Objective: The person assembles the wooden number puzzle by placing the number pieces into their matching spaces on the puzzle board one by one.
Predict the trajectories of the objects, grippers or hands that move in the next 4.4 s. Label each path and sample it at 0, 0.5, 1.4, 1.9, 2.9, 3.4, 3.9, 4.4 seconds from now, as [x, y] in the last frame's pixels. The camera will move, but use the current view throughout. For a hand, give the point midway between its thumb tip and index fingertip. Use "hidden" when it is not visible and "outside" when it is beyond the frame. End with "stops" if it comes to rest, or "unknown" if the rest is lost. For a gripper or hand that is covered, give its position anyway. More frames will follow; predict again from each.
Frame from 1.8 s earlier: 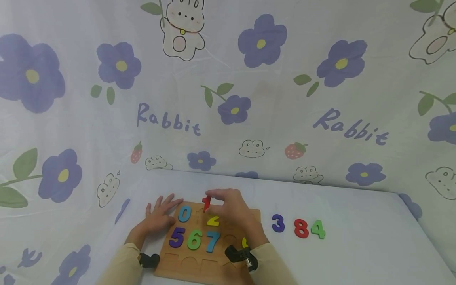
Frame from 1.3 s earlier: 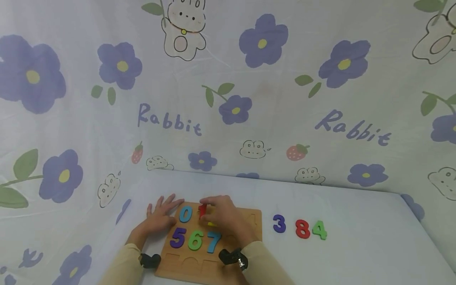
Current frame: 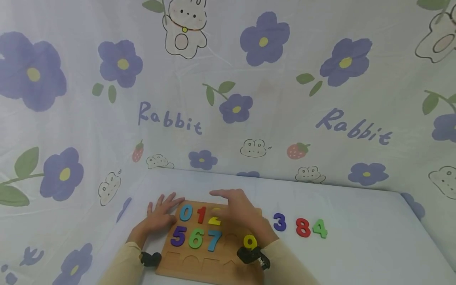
green wooden number 4: [321, 229] [321, 229] [321, 229] [321, 229] [320, 228] [319, 223] [300, 210] [275, 208]
right hand: [216, 197] [255, 196] [314, 213] [318, 218] [314, 220] [315, 214] [298, 204] [274, 201]

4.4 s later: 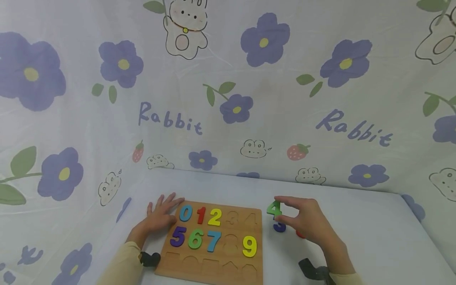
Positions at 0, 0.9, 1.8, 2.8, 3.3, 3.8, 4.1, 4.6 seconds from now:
green wooden number 4: [274, 209] [253, 215] [250, 220] stops
red wooden number 8: [300, 235] [300, 235] [300, 235] [300, 235] [300, 235] [300, 235] [302, 228] [299, 223]
right hand: [274, 202] [254, 208] [250, 213] [283, 202] [299, 211] [299, 217] [298, 219] [296, 214]

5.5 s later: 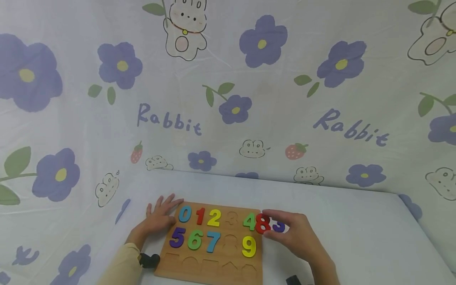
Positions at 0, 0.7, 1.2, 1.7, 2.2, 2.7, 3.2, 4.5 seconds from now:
red wooden number 8: [263, 224] [240, 234] [234, 242] [230, 245] stops
right hand: [262, 214] [241, 223] [235, 231] [230, 235] [231, 233] [245, 222] [266, 210] [277, 214]

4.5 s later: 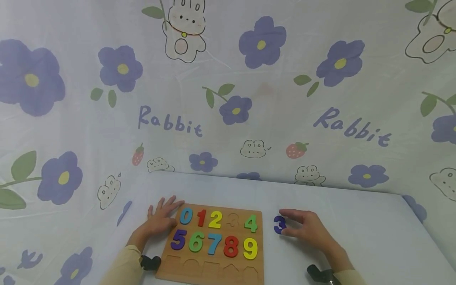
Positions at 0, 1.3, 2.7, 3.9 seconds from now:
purple wooden number 3: [280, 225] [271, 217] [240, 207] [234, 219]
right hand: [279, 214] [270, 208] [242, 200] [235, 210]

